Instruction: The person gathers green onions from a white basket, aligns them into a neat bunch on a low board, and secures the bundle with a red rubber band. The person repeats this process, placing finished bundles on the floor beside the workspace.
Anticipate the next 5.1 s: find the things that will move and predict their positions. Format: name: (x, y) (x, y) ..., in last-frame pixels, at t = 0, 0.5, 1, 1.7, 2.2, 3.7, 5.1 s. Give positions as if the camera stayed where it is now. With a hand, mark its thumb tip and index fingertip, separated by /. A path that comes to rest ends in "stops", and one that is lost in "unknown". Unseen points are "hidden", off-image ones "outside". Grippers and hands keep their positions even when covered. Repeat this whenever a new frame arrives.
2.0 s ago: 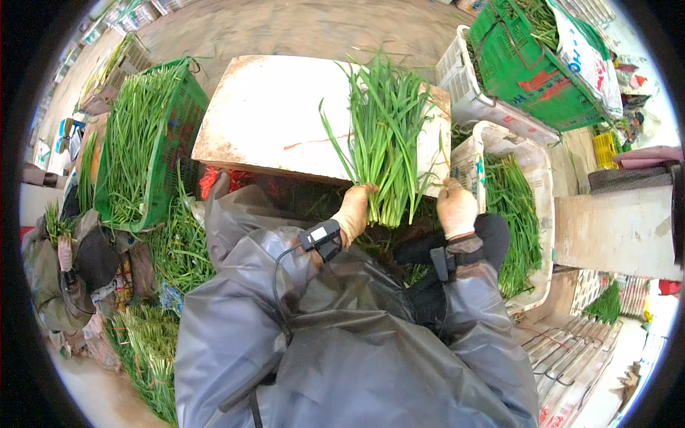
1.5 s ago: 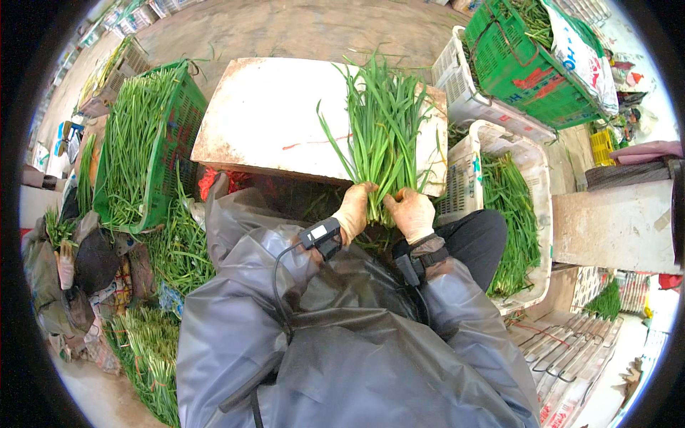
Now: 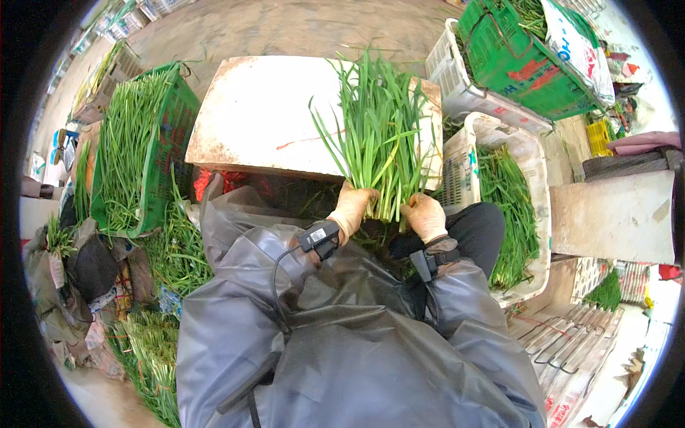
left hand: (378, 192)/(368, 178) (358, 185)/(365, 185) (365, 186)/(372, 185) (364, 184)/(368, 185) (357, 182)/(366, 183) (344, 177)/(351, 180) (336, 174)/(346, 178)
right hand: (403, 205)/(410, 207) (397, 250)/(396, 245) (369, 170)/(376, 176) (378, 209)/(383, 201) (381, 192)/(381, 194) (374, 251)/(383, 249) (348, 183)/(356, 175)

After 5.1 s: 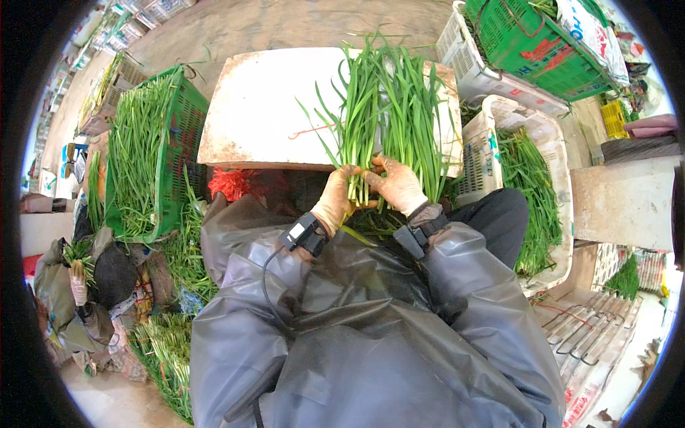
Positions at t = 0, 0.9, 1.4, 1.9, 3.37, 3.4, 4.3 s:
bunch of green onions: (385, 123) (383, 122) (385, 123) (384, 123) (387, 128) (388, 127) (398, 128)
left hand: (353, 165)/(364, 168) (355, 166)/(369, 170) (358, 169)/(363, 173) (357, 168)/(365, 172) (372, 181)/(371, 180) (373, 183)/(371, 181) (394, 192)/(390, 186)
right hand: (367, 173)/(374, 165) (369, 163)/(369, 156) (360, 204)/(368, 201) (367, 188)/(369, 191) (369, 217)/(377, 217) (373, 218)/(381, 218) (414, 201)/(420, 204)

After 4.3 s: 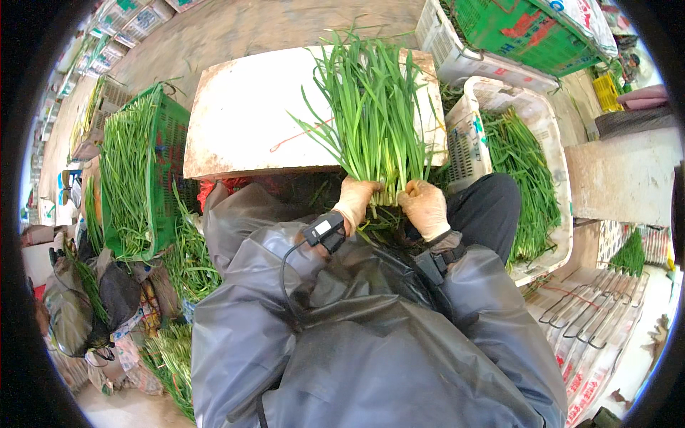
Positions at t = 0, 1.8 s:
left hand: (379, 187)/(375, 180) (372, 168)/(378, 170)
right hand: (399, 194)/(406, 197) (403, 171)/(403, 173)

